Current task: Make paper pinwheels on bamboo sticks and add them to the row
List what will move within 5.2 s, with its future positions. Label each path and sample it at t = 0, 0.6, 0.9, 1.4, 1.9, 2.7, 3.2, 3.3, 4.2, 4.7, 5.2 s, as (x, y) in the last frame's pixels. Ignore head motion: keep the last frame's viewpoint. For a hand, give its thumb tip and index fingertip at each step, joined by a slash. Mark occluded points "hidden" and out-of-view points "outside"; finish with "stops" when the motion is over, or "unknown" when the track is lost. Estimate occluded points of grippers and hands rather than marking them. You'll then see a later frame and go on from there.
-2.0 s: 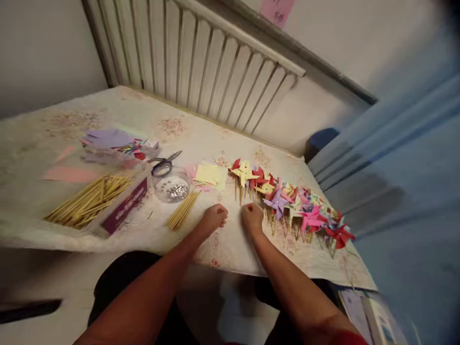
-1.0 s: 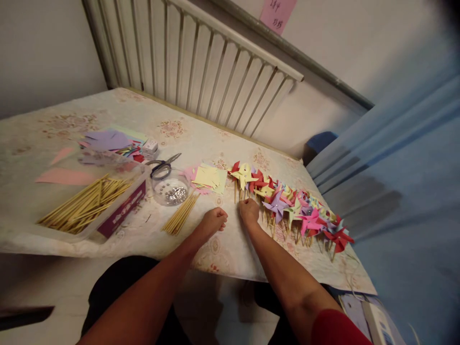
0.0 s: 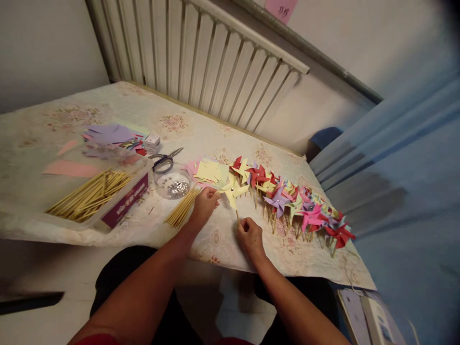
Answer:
yellow paper pinwheel on a stick: (233, 191) (233, 192) (237, 188) (225, 188) (225, 188) (229, 189) (232, 191) (233, 190) (248, 203) (249, 207) (239, 192)
left hand: (220, 194)/(218, 194) (217, 196)/(218, 197) (221, 196)/(219, 195) (227, 202)/(224, 205) (229, 204)/(227, 207) (230, 205)/(228, 207) (230, 207)/(229, 208) (231, 208)/(230, 208) (238, 218)/(236, 222) (240, 220)/(238, 224) (234, 209)/(233, 211)
right hand: (241, 225)/(241, 229) (241, 227)/(241, 231) (242, 223)/(241, 228) (230, 221)/(229, 227) (230, 222)/(230, 228) (252, 186)/(250, 193) (250, 188)/(248, 199) (250, 188)/(248, 199) (263, 183)/(255, 186) (261, 185)/(262, 192) (257, 198)/(256, 201)

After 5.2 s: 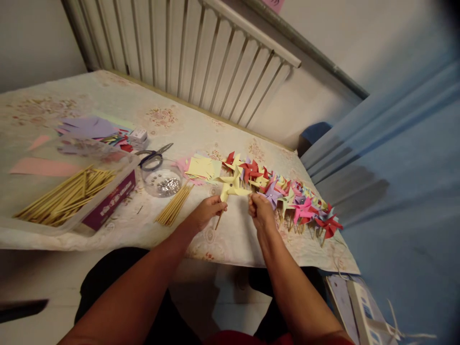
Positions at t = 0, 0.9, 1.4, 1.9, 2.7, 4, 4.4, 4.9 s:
yellow paper pinwheel on a stick: (231, 188) (227, 179) (243, 169) (241, 168) (239, 167) stops
left hand: (227, 205)/(226, 207) (222, 199)/(219, 203) (223, 202)/(220, 206) (223, 203)/(220, 206) (224, 203)/(220, 207) (222, 203)/(219, 207) (218, 202)/(216, 205) (217, 201)/(216, 204)
right hand: (250, 193)/(249, 197) (223, 215)/(222, 216) (239, 197)/(237, 200) unknown

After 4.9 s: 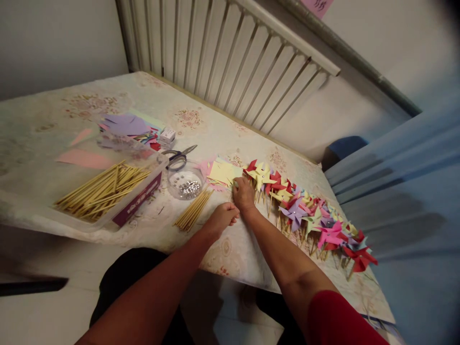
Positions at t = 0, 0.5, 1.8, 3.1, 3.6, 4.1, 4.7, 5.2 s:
yellow paper square: (224, 172) (223, 172) (250, 191) (251, 217) (250, 220) (251, 222) (252, 226) (252, 229)
left hand: (239, 211)/(237, 214) (239, 211)/(237, 214) (226, 191)/(240, 201) (248, 209)/(247, 208) (242, 208)/(238, 210) (239, 209)/(238, 214) (241, 214)/(238, 218) (238, 218)/(238, 222)
right hand: (236, 186)/(233, 181) (235, 181)/(231, 183) (266, 193)/(262, 196) (261, 226)/(259, 229) (260, 229)/(259, 233) (261, 231)/(260, 236) (263, 233)/(262, 237) (264, 236)/(262, 237)

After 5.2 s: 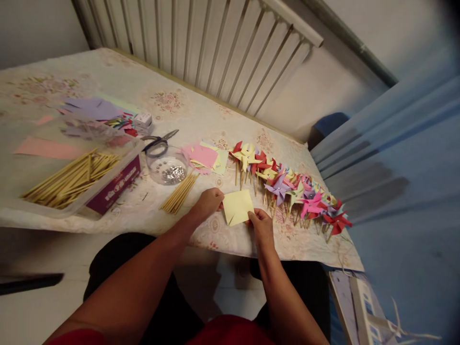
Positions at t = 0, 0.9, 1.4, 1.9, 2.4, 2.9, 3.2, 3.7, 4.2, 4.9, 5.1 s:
yellow paper square: (238, 207) (239, 219) stops
left hand: (223, 198)/(223, 201) (218, 217)/(219, 210) (239, 234)/(241, 217) (236, 234)/(236, 215) stops
right hand: (249, 212)/(248, 214) (260, 229)/(258, 218) (244, 242)/(246, 224) (255, 246)/(257, 230) (244, 244)/(245, 227) (247, 246)/(249, 228) (248, 247)/(250, 229) (249, 247)/(250, 229) (248, 246)/(249, 229) (251, 249)/(251, 233) (251, 249)/(251, 233)

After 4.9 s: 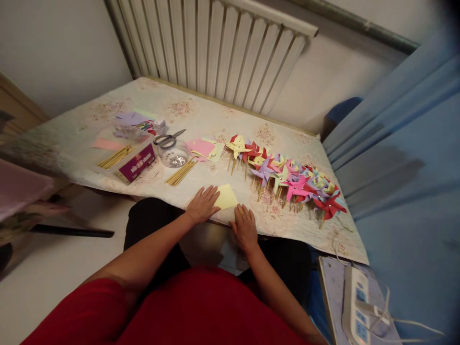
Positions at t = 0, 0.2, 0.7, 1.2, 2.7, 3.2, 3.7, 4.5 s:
right hand: (233, 220)/(234, 208) (232, 220)/(234, 208) (234, 208)/(232, 199) (222, 200)/(222, 191) (236, 205)/(235, 195) stops

